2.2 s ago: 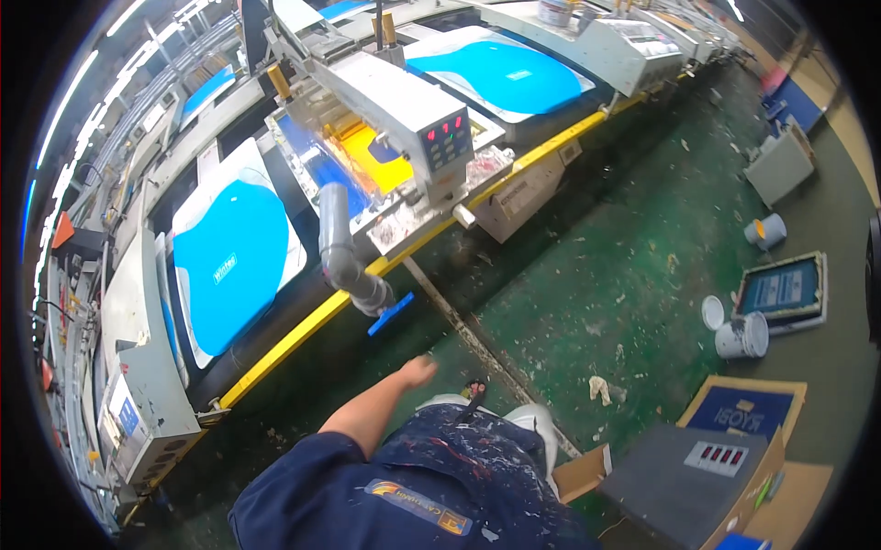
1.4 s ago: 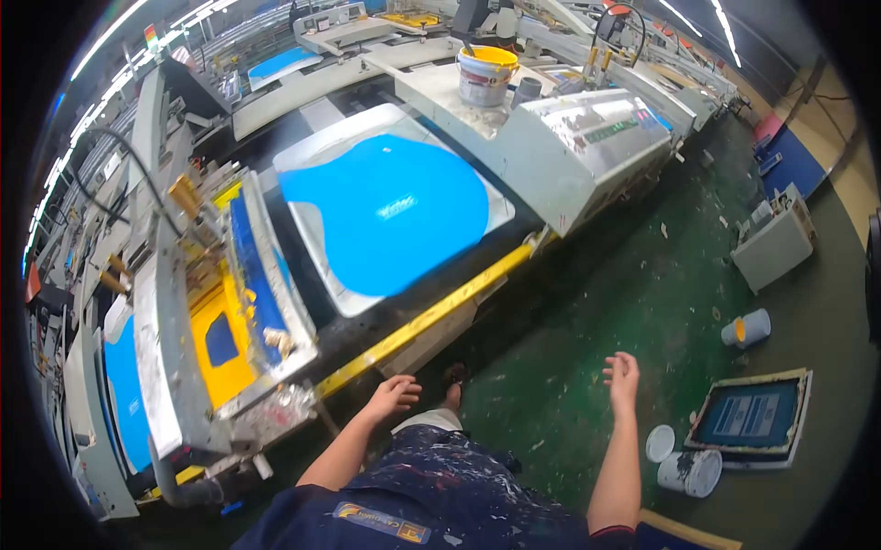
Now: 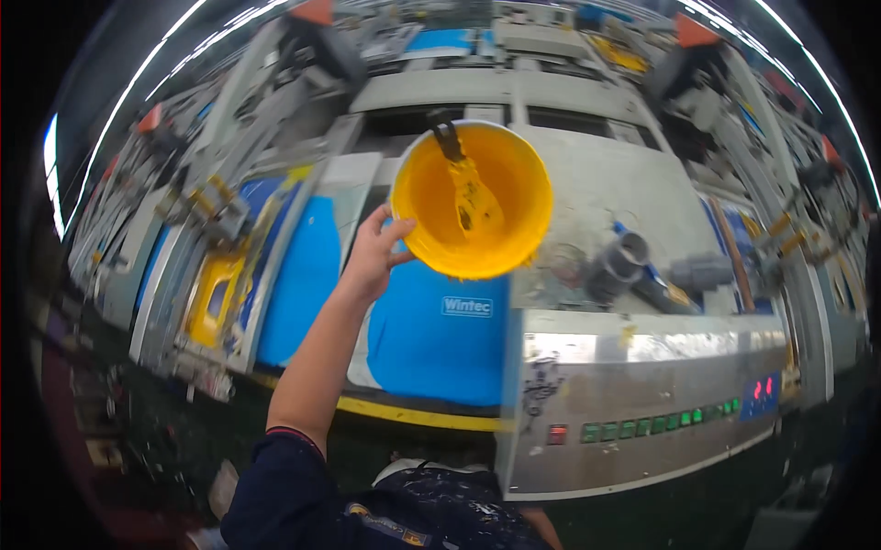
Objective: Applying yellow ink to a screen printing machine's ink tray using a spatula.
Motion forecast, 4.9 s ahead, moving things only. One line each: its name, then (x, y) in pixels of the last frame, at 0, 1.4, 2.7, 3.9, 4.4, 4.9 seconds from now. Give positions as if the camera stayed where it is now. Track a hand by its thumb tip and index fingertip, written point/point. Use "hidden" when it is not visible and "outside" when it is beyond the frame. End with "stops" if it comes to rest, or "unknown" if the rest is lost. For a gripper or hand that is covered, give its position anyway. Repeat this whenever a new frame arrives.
white bucket of yellow ink: (472, 199) (202, 382) (208, 395) (213, 400) (209, 401) (200, 379)
ink-covered spatula: (467, 181) (178, 375) (252, 350) (199, 316) (200, 329) (215, 314)
left hand: (411, 218)/(413, 209) (176, 412)/(189, 414) (168, 402)/(175, 402) (170, 410)/(180, 411) (166, 407)/(178, 409) (160, 392)/(171, 393)
right hand: (516, 466)/(517, 454) (192, 345)/(179, 350) (256, 307)/(236, 311) (215, 301)/(220, 305) (219, 320)/(224, 327) (241, 310)/(247, 319)

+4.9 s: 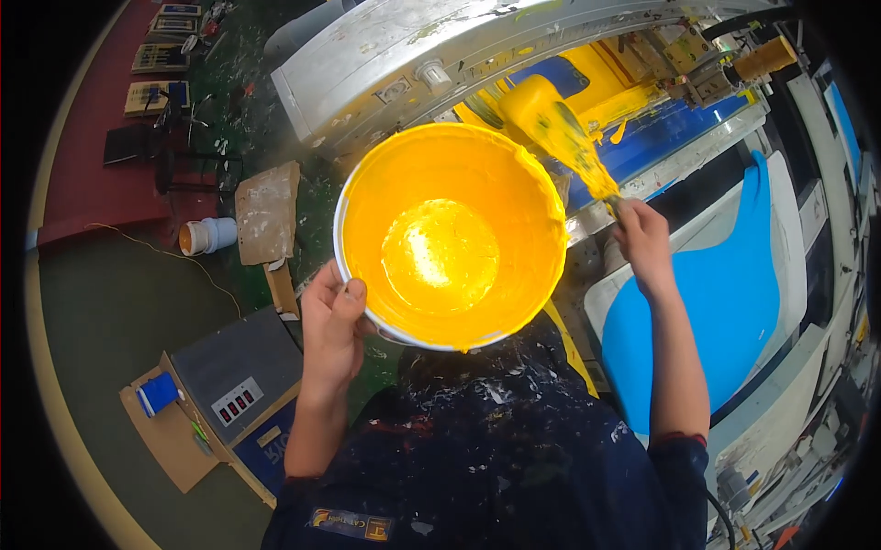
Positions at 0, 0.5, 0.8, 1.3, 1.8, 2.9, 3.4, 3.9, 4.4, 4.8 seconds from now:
white bucket of yellow ink: (450, 236) (461, 202) (457, 217) (410, 233) (411, 244) (416, 228) (456, 210) (430, 221) (423, 230) (421, 242)
ink-covered spatula: (566, 142) (584, 246) (595, 269) (623, 153) (542, 136) (546, 124) (584, 214) (663, 224) (619, 72) (597, 77)
left hand: (354, 275)/(370, 257) (372, 245)/(390, 238) (354, 268)/(376, 248) (335, 296)/(347, 261) (341, 302)/(349, 264) (329, 295)/(338, 260) (355, 243)/(365, 252) (334, 273)/(351, 253) (344, 291)/(357, 255) (339, 300)/(352, 267)
right hand: (621, 202)/(613, 218) (710, 316)/(705, 274) (712, 324)/(709, 289) (690, 237)/(687, 217) (601, 133)/(594, 137) (587, 177)/(578, 182) (705, 321)/(704, 277) (756, 291)/(749, 258) (679, 74)/(681, 65) (633, 52)/(650, 46)

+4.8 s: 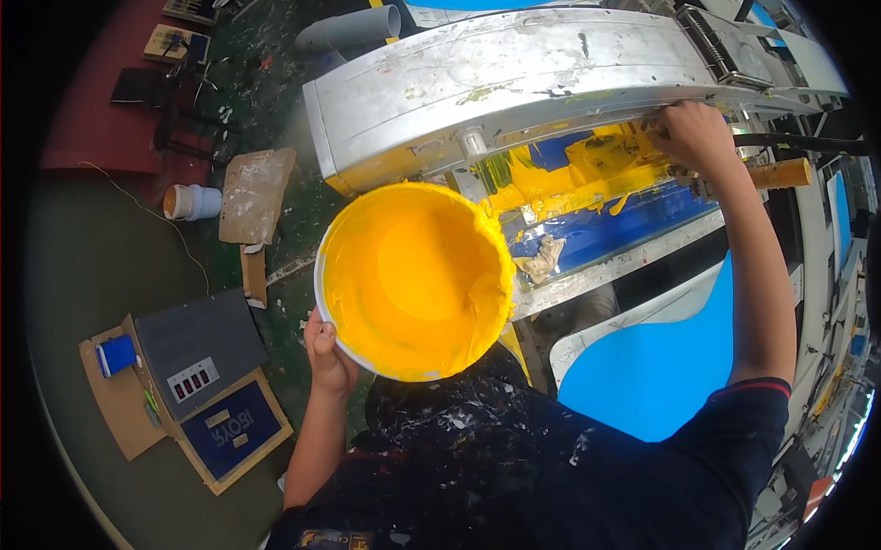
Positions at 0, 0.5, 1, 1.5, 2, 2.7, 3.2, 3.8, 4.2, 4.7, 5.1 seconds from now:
white bucket of yellow ink: (414, 280) (406, 286) (415, 286) (403, 289) (471, 268) (416, 275) (407, 281) (416, 280) (427, 276) (442, 269) (432, 270)
ink-covered spatula: (615, 148) (540, 176) (542, 177) (575, 178) (585, 261) (623, 191) (542, 165) (540, 168) (601, 195) (571, 276) (633, 242)
left hand: (327, 325)/(342, 289) (315, 325)/(331, 289) (324, 343)/(335, 303) (322, 346)/(324, 336) (373, 304)/(380, 303) (317, 326)/(346, 292) (327, 324)/(342, 284) (330, 330)/(345, 291) (346, 338)/(352, 321) (357, 327)/(368, 304) (343, 329)/(358, 294)
right hand: (656, 133)/(673, 130) (582, 156)/(591, 150) (591, 157)/(603, 160) (637, 189)/(646, 201) (707, 274)/(725, 259) (683, 227)/(688, 219) (596, 145)/(615, 141) (592, 147)/(606, 155) (678, 208)/(681, 220) (685, 294)/(683, 292) (707, 287)/(708, 280)

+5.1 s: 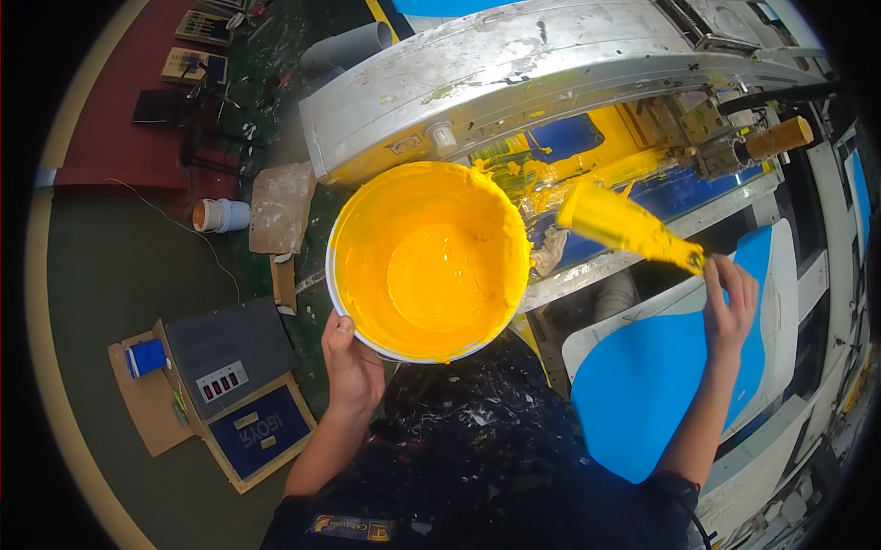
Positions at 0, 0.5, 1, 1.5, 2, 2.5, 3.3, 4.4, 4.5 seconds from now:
white bucket of yellow ink: (428, 263) (405, 275) (404, 274) (408, 277) (410, 274) (408, 269) (396, 263) (433, 266) (438, 265)
ink-covered spatula: (630, 228) (551, 182) (581, 161) (523, 151) (559, 182) (530, 280) (561, 190) (584, 208) (593, 209)
left hand: (344, 316)/(362, 287) (325, 318)/(345, 289) (326, 311)/(347, 283) (328, 313)/(347, 284) (329, 315)/(350, 285) (334, 307)/(355, 279) (314, 302)/(339, 272) (348, 317)/(360, 286) (354, 315)/(365, 285)
right hand: (713, 271)/(712, 262) (627, 224)/(625, 219) (628, 144)/(650, 142) (568, 113)/(576, 83) (617, 166)/(627, 163) (649, 287)/(643, 273) (598, 233)/(598, 247) (633, 283)/(631, 279) (647, 293)/(645, 284)

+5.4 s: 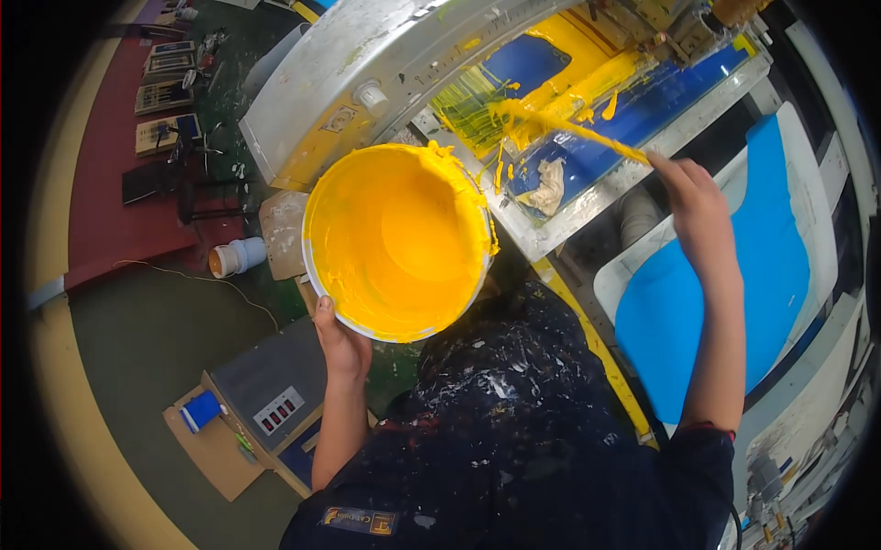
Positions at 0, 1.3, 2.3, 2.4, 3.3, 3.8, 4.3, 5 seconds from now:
ink-covered spatula: (575, 132) (467, 100) (615, 195) (644, 167) (585, 40) (594, 34) (580, 42) (503, 97)
left hand: (321, 296)/(342, 267) (311, 288)/(333, 251) (331, 290)/(353, 266) (332, 291)/(353, 268) (345, 300)/(366, 291) (338, 298)/(361, 276) stops
right hand: (675, 187)/(655, 152) (498, 119)/(491, 125) (727, 258)/(712, 233) (745, 239)/(733, 213) (609, 4)/(620, 0) outside outside (512, 51)/(521, 55)

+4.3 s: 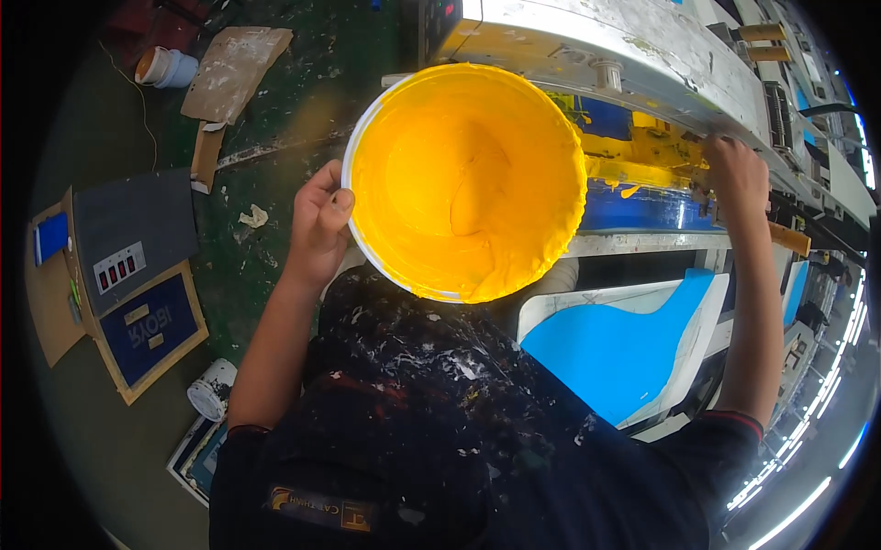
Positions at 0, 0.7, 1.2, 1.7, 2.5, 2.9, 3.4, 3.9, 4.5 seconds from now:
white bucket of yellow ink: (463, 183) (463, 182) (456, 187) (438, 175) (440, 176) (457, 181) (477, 178) (439, 171) (405, 159)
ink-covered spatula: (668, 148) (605, 137) (645, 148) (592, 138) (586, 145) (646, 184) (586, 240) (630, 200) (611, 111)
left hand: (345, 185)/(364, 173) (347, 189)/(365, 182) (339, 195)/(364, 164) (313, 183)/(345, 152) (328, 188)/(353, 152) (346, 193)/(369, 157) (369, 179)/(385, 168) (325, 171)/(355, 155) (302, 160)/(337, 135)
right hand: (711, 149)/(715, 151) (649, 124)/(648, 131) (698, 150)/(699, 150) (650, 142)/(653, 138) (648, 163)/(650, 167) (698, 243)/(689, 249) (662, 296)/(665, 274) (650, 272)/(654, 256) (617, 143)/(616, 154)

